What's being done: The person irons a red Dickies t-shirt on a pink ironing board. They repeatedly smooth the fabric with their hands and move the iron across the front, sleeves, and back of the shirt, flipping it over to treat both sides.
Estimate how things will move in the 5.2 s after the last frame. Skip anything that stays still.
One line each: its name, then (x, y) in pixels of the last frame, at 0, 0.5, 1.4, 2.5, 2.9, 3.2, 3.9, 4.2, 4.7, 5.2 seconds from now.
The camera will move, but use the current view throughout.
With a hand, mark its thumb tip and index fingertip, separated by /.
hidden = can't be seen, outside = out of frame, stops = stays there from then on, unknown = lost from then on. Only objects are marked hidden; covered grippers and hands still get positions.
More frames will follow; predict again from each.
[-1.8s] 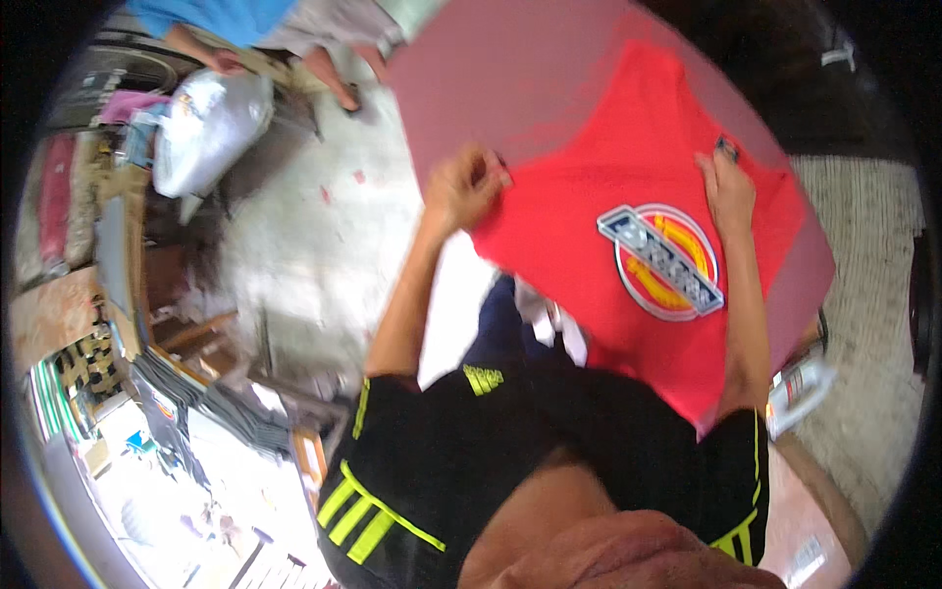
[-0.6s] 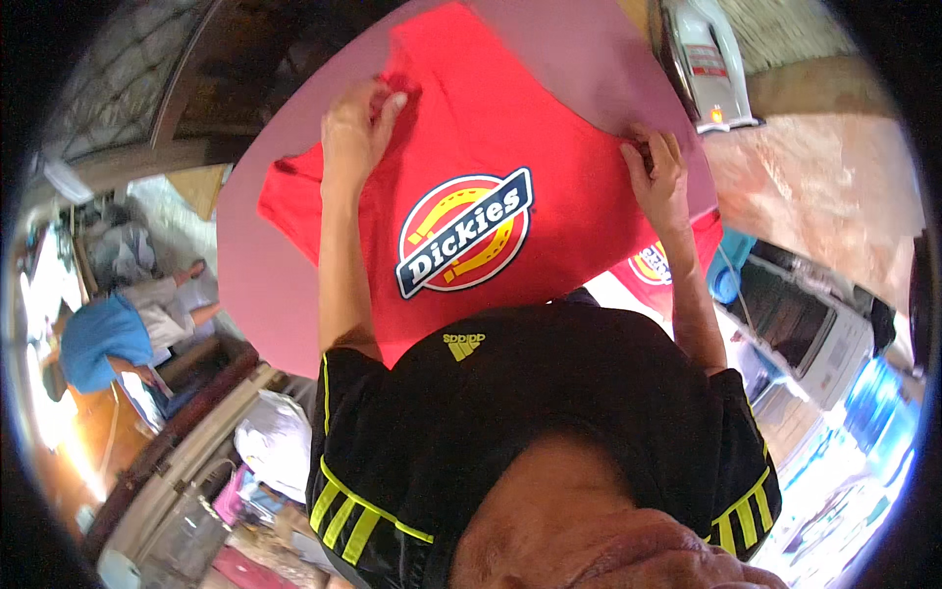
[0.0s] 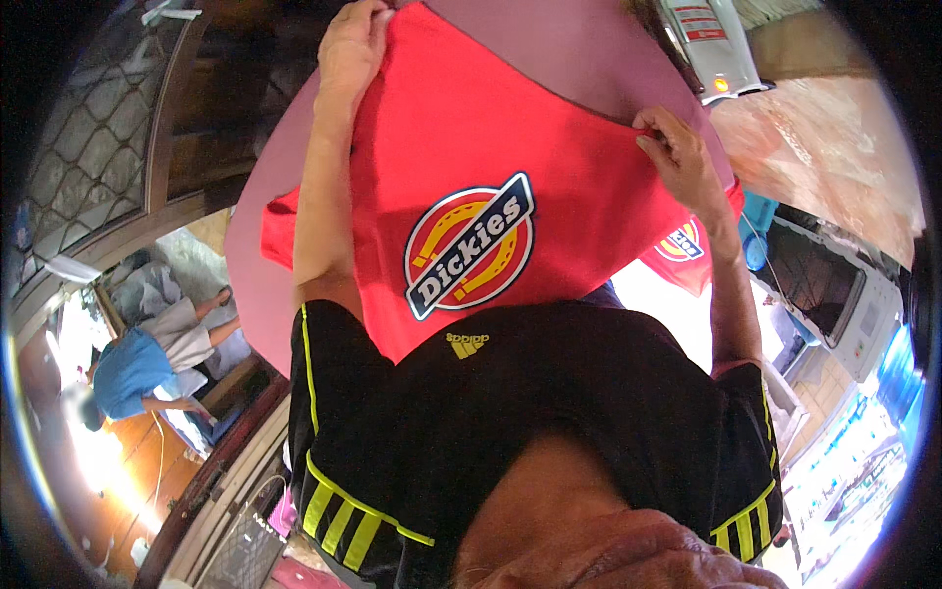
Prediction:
red Dickies sleeveless shirt: (459, 206) (456, 209) (474, 227) (447, 214) (454, 232) (450, 235) (454, 216) (449, 222) (466, 214) (457, 222)
left hand: (387, 14)/(377, 8) (391, 15)/(377, 18) (434, 68)/(393, 34) (591, 267)/(580, 241) (391, 336)/(369, 339) (378, 338)/(368, 345) (275, 195)/(266, 191) (286, 159)/(265, 157) (405, 8)/(393, 10) (622, 170)/(594, 115)
right hand: (640, 138)/(636, 121) (641, 138)/(644, 130) (632, 123)/(634, 103) (621, 137)/(601, 122) (618, 130)/(599, 116) (614, 134)/(594, 122) (636, 143)/(621, 130) (640, 151)/(623, 138) (638, 160)/(618, 142) (629, 151)/(615, 135)

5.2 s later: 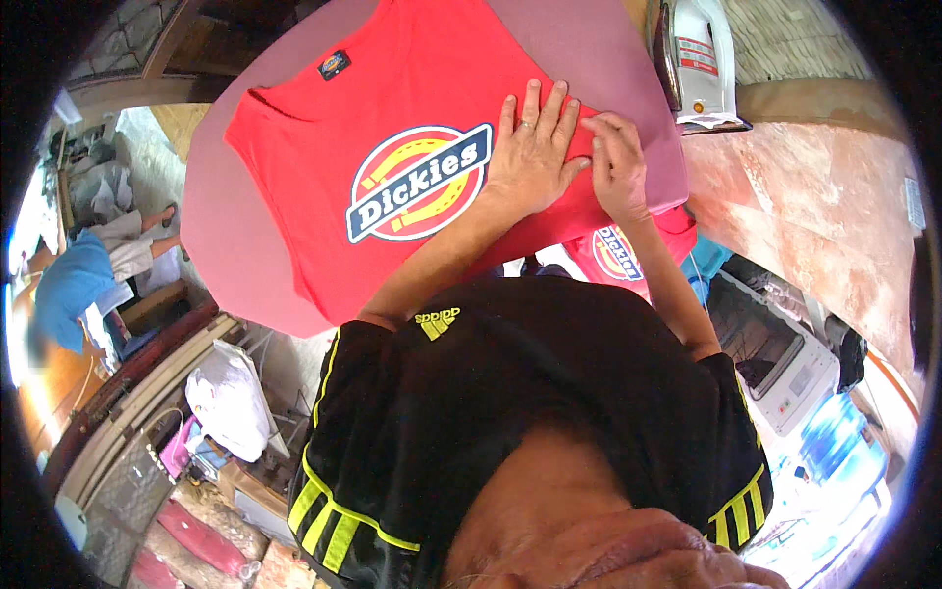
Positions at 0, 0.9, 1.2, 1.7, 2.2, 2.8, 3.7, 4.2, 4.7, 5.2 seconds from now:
red Dickies sleeveless shirt: (415, 162) (418, 162) (438, 148) (439, 152) (440, 154) (437, 151) (439, 154) (425, 152) (439, 159) (443, 158)
white clothes iron: (698, 62) (696, 63) (675, 96) (571, 106) (518, 30) (502, 10) (510, 8) (481, 4) (453, 53) (366, 112)
left hand: (583, 157)/(572, 101) (606, 198)/(619, 169) outside outside outside outside outside (308, 16)/(306, 13) (245, 89)/(239, 107) (244, 83)/(241, 99)
right hand: (595, 141)/(585, 122) (707, 26)/(709, 42) (688, 70)/(688, 69) (562, 85)/(593, 78) outside outside outside outside (446, 40)/(441, 16) (332, 105)/(329, 78)

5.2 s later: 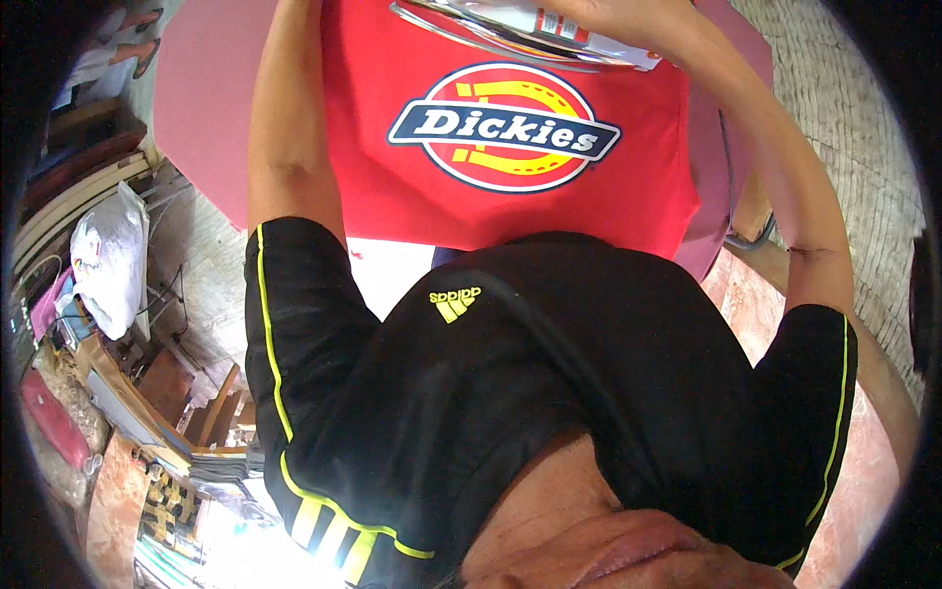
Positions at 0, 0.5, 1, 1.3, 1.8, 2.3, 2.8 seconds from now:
white clothes iron: (530, 29) (569, 18) (661, 34) outside outside outside outside
right hand: outside (573, 6)/outside (673, 17)/(684, 9) outside outside unknown

